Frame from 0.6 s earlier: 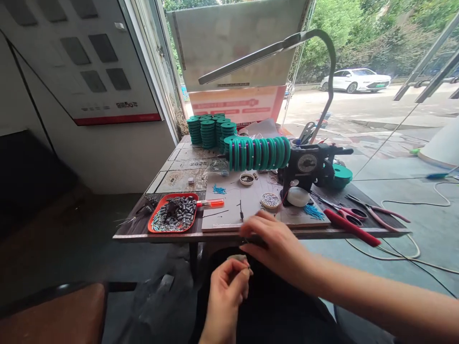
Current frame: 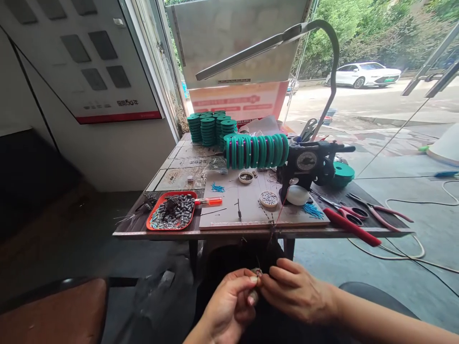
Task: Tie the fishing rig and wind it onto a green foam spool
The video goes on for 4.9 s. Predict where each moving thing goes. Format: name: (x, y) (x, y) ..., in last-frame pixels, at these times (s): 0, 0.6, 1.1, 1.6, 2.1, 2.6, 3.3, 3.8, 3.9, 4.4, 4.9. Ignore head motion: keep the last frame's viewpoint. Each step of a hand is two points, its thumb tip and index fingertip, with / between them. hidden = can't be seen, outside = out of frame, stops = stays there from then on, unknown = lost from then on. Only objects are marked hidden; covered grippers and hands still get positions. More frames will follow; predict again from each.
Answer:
fishing line rig: (258, 278) (239, 266) (250, 272) (255, 280) (262, 282) (240, 266) (254, 276) (255, 276) (255, 276) (240, 264) (243, 265)
left hand: (262, 281)/(255, 280) (247, 276)/(246, 271) (251, 274)/(247, 278) (255, 279)/(250, 275) (261, 281)/(259, 289) (239, 271)/(243, 268) (251, 276)/(246, 273) (256, 276)/(252, 276) (254, 274)/(251, 280) (242, 274)/(244, 267) (245, 269)/(245, 276)
right hand: (279, 298)/(261, 281) (229, 260)/(229, 260) (252, 265)/(250, 264) (269, 301)/(254, 286) (278, 305)/(268, 304) (227, 255)/(225, 254) (268, 302)/(253, 289) (269, 299)/(263, 294) (268, 303)/(268, 304) (226, 257)/(226, 258) (237, 254)/(237, 255)

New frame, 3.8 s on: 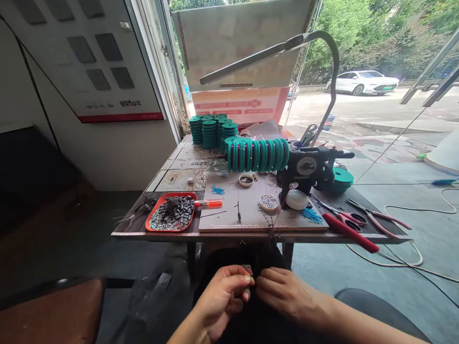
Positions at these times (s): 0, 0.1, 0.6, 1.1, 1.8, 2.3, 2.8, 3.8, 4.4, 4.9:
fishing line rig: (254, 280) (253, 280) (239, 267) (242, 268) (259, 282) (265, 285) (270, 287) (260, 289) (261, 284) (261, 284)
left hand: (254, 280)/(250, 280) (253, 278)/(250, 284) (240, 277)/(243, 270) (243, 272)/(244, 280) (260, 285)/(254, 284) (265, 289)/(260, 285) (269, 288)/(266, 297) (261, 291)/(258, 297) (261, 285)/(260, 293) (259, 285)/(258, 292)
right hand: (268, 303)/(261, 298) (266, 307)/(266, 308) (225, 259)/(225, 261) (236, 257)/(236, 257) (274, 308)/(260, 291) (267, 284)/(265, 292) (274, 301)/(273, 309) (278, 299)/(271, 300) (266, 275)/(272, 288) (267, 286)/(266, 282)

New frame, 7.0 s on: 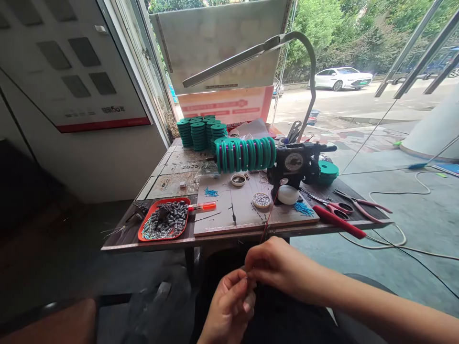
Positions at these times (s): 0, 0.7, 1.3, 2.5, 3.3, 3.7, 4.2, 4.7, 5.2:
thin black rigging needle: (207, 216) (207, 216) (207, 216) (207, 216) (207, 216) (207, 216) (207, 216) (223, 236) (246, 263)
fishing line rig: (248, 275) (248, 274) (253, 281) (254, 285) (258, 273) (252, 284) (249, 279) (241, 296) (235, 272)
left hand: (251, 279)/(247, 278) (251, 281)/(246, 277) (254, 282)/(250, 279) (255, 283)/(251, 280) (260, 269)/(258, 282) (253, 268)/(249, 274) (250, 264)/(247, 280) (244, 286)/(241, 298) (230, 267)/(233, 272)
right hand: (254, 274)/(246, 277) (253, 273)/(250, 278) (252, 290)/(250, 296) (257, 298)/(260, 308) (266, 265)/(264, 270) (250, 288)/(252, 289) (259, 274)/(259, 273) (184, 230)/(196, 218) (254, 266)/(256, 267)

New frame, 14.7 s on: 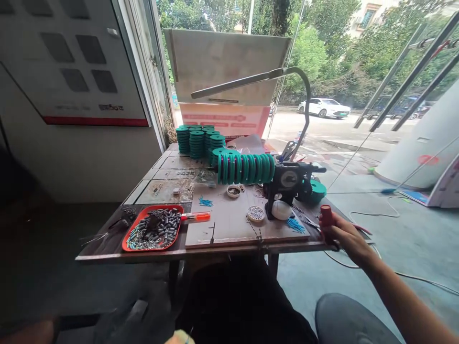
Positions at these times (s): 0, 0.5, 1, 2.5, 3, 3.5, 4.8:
red stick lighter: (326, 220) (193, 314) (178, 308) (197, 279) (264, 278) (321, 226) (316, 220)
fishing line rig: hidden hidden hidden (203, 297) hidden hidden (242, 288)
right hand: (322, 224)/(319, 222) (217, 296)/(212, 283) (180, 322)/(198, 307) (205, 277)/(214, 270) (271, 279)/(268, 264) (322, 240)/(325, 226) (250, 286)/(244, 294)

